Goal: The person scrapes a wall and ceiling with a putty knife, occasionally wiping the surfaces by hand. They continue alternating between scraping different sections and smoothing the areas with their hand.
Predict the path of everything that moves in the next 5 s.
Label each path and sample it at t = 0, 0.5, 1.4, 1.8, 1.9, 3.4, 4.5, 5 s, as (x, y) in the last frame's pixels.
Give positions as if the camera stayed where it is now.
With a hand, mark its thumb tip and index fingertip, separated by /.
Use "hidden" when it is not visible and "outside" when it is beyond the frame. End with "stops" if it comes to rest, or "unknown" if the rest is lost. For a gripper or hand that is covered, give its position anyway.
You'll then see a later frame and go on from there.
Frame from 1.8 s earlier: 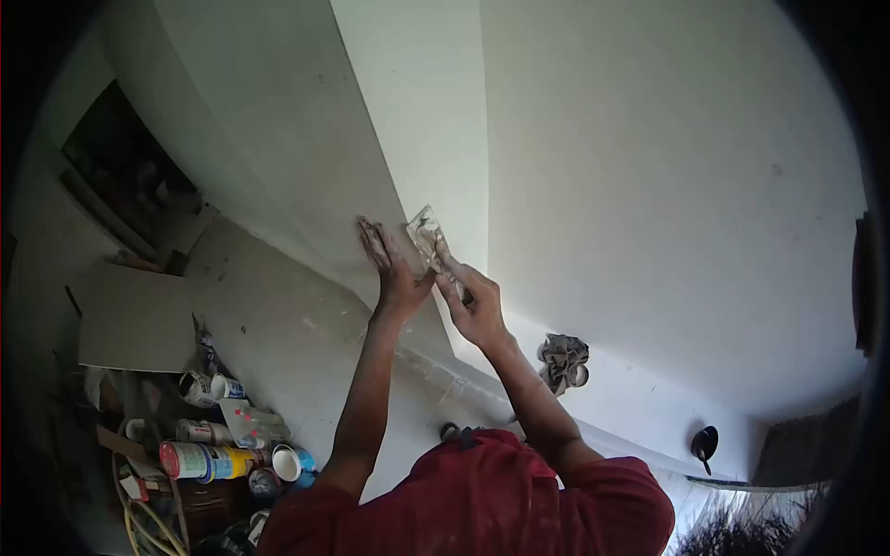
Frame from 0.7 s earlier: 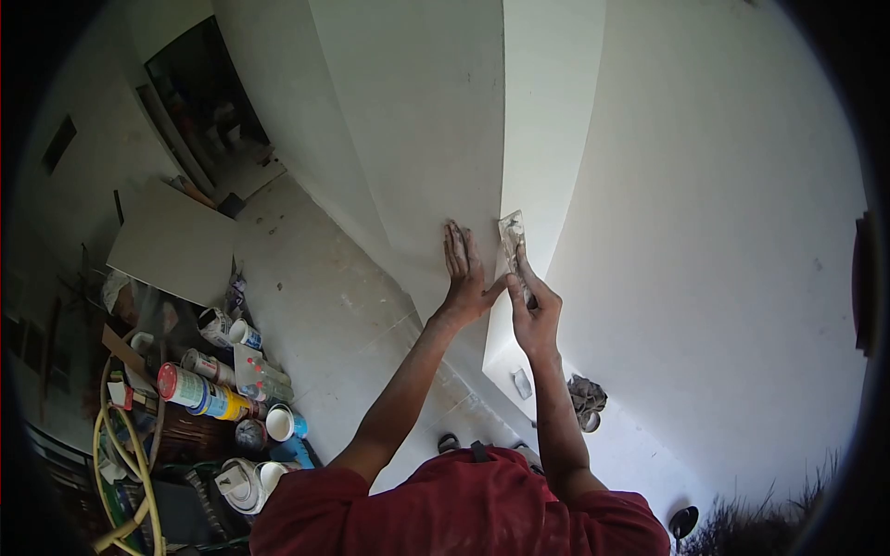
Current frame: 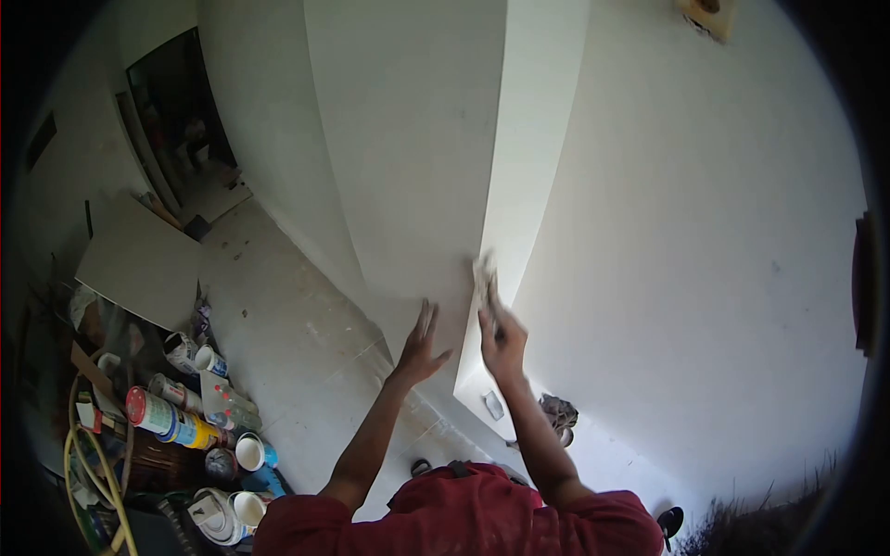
metal putty knife: (487, 284) (508, 422) (418, 376) (375, 325) (378, 311) (351, 267) (351, 248) (352, 245)
left hand: (454, 351)/(437, 305) (367, 462)/(354, 452) (292, 462)/(294, 467) (279, 369)/(276, 369) (278, 344)/(276, 344) (334, 159)/(355, 145) (362, 166)/(382, 161) (359, 169)/(383, 161)
right hand: (483, 313)/(492, 288) (502, 440)/(521, 425) (421, 381)/(428, 382) (374, 328)/(386, 335) (375, 315)/(384, 322) (346, 264)/(341, 272) (347, 245)/(352, 248) (346, 243)/(348, 251)

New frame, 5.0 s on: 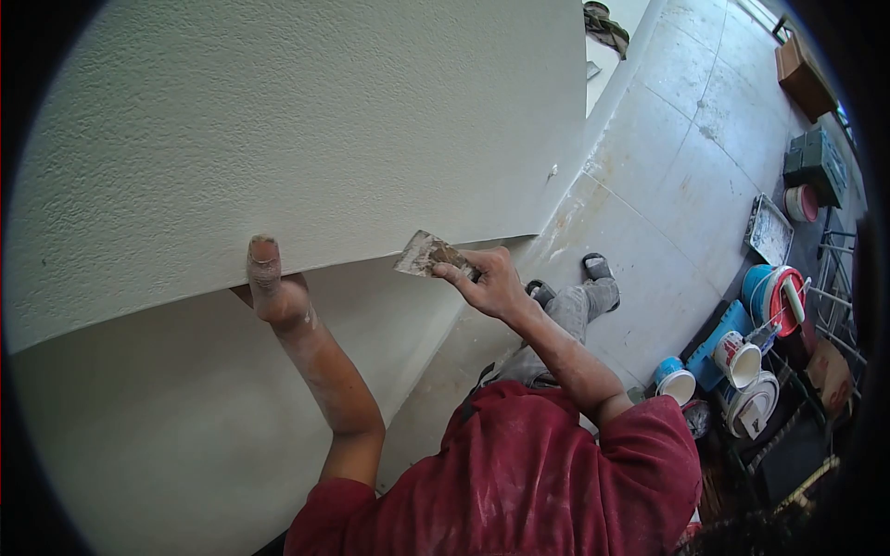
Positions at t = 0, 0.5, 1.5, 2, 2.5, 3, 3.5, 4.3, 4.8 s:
metal putty knife: (434, 257) (433, 257) (432, 259) (438, 258) (495, 271) (533, 257) (526, 266) (620, 269) (599, 313)
left hand: (246, 240)/(229, 198) (238, 236)/(234, 193) (231, 235)/(224, 189) (234, 235)/(223, 188) (332, 217)/(293, 187) (469, 345)/(453, 329) (420, 218)/(341, 205) (504, 418)/(508, 413) (431, 392)/(423, 381)
right hand: (434, 267)/(444, 267) (434, 269)/(441, 264) (435, 272)/(441, 272) (439, 271)/(444, 271) (499, 285)/(509, 288) (537, 273)/(547, 275) (532, 279)/(540, 274) (611, 289)/(610, 274) (581, 307)/(588, 311)

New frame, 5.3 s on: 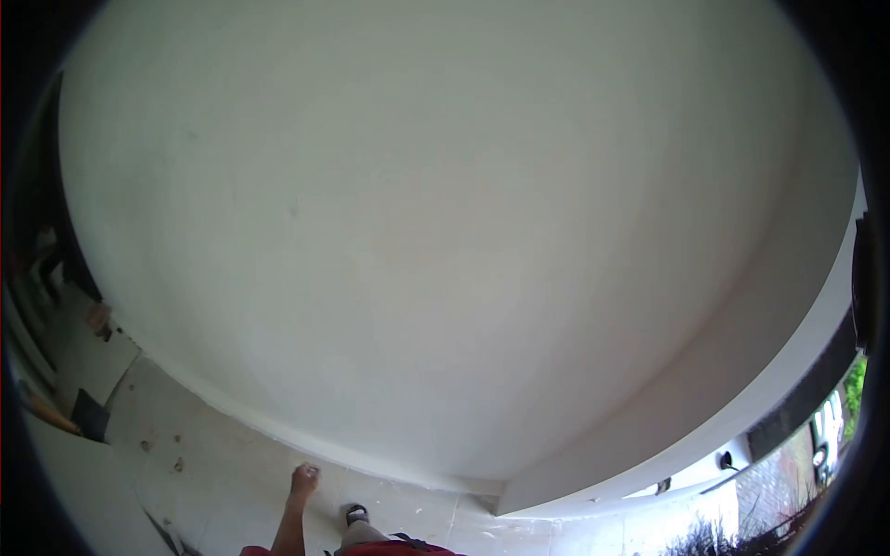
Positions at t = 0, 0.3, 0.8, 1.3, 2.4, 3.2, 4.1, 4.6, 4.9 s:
metal putty knife: (555, 483) (556, 349) (537, 52) (512, 93) (523, 50) (477, 469) (479, 440) (480, 424) (439, 391)
left hand: (319, 469)/(316, 470) (339, 339)/(327, 311) (341, 258)/(329, 231) (325, 272)/(313, 246) (328, 278)/(311, 256) (339, 108)/(320, 73) unknown
right hand: outside/(492, 553) (543, 367)/(555, 356) (529, 87)/(543, 57) (508, 127)/(517, 89) (515, 66)/(529, 57) (465, 471)/(475, 456) unknown

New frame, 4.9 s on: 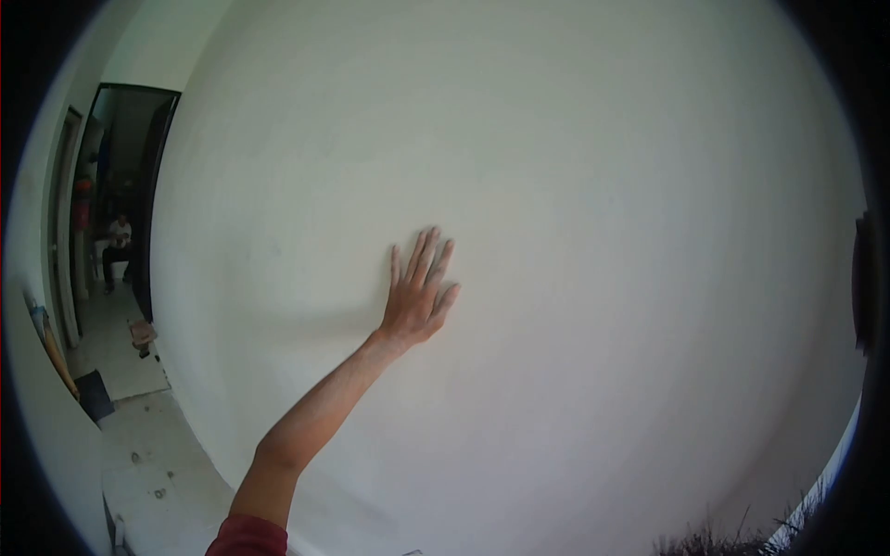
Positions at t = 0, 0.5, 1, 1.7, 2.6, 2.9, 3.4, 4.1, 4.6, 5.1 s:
metal putty knife: (413, 552) (591, 354) (638, 81) (645, 75) (631, 26) (605, 36) (606, 13) outside outside outside
left hand: (456, 280)/(448, 236) (563, 93)/(547, 54) (542, 89)/(531, 58) (422, 130)/(409, 111) (431, 126)/(419, 108) unknown
right hand: outside/(441, 551) (584, 403)/(589, 362) (655, 97)/(658, 96) (647, 84)/(651, 85) (631, 29)/(641, 36) (607, 38)/(613, 38) (602, 13)/(611, 21) outside outside outside

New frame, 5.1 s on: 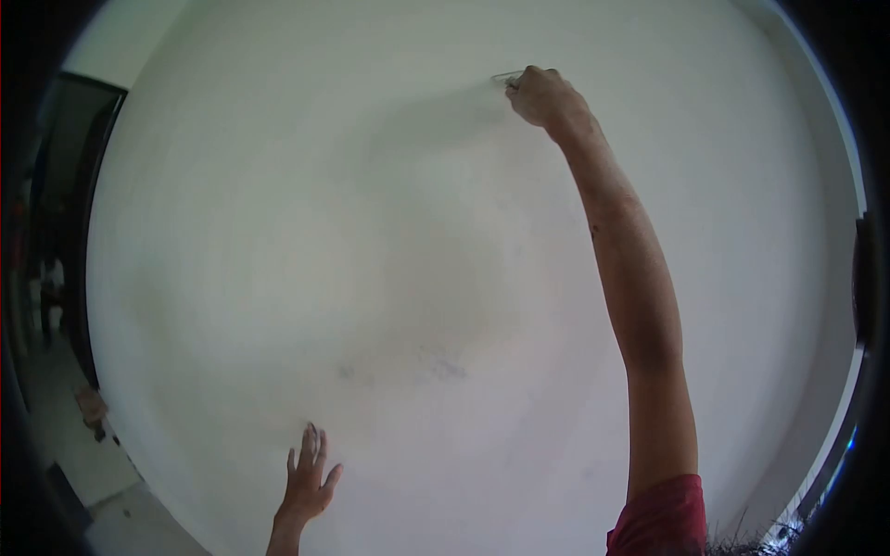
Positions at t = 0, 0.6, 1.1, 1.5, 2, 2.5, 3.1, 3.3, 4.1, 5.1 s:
metal putty knife: (510, 81) (607, 80) (575, 72) (579, 128) (481, 209) (503, 190) (526, 192) (505, 220) (520, 141) (506, 261)
left hand: (341, 468)/(321, 432) (342, 467)/(329, 431) (345, 461)/(324, 427) (330, 459)/(320, 429) (318, 453)/(317, 432) (330, 461)/(326, 440) (333, 466)/(326, 443) (335, 465)/(329, 442) (342, 468)/(335, 443) (326, 475)/(320, 459)
right hand: (522, 93)/(523, 94) (614, 89)/(615, 88) (574, 78)/(585, 86) (577, 140)/(581, 139) (482, 227)/(491, 225) (496, 204)/(510, 200) (519, 202)/(533, 203) (500, 225)/(515, 218) (506, 155)/(521, 153) (503, 274)/(511, 264)

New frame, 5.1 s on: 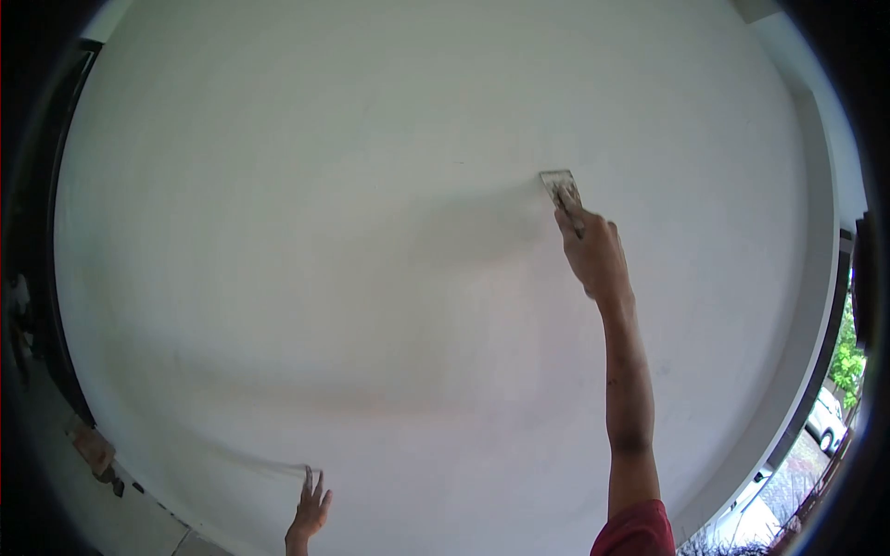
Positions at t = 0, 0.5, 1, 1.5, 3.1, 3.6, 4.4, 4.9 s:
metal putty knife: (565, 196) (574, 136) (378, 484) outside (177, 359) (176, 349) (175, 332) (174, 497)
left hand: (333, 496)/(320, 474) outside outside outside (181, 378)/(176, 365) unknown
right hand: (565, 213)/(567, 201) (574, 158)/(575, 145) (402, 482)/(385, 473) outside (295, 544)/(299, 533) unknown

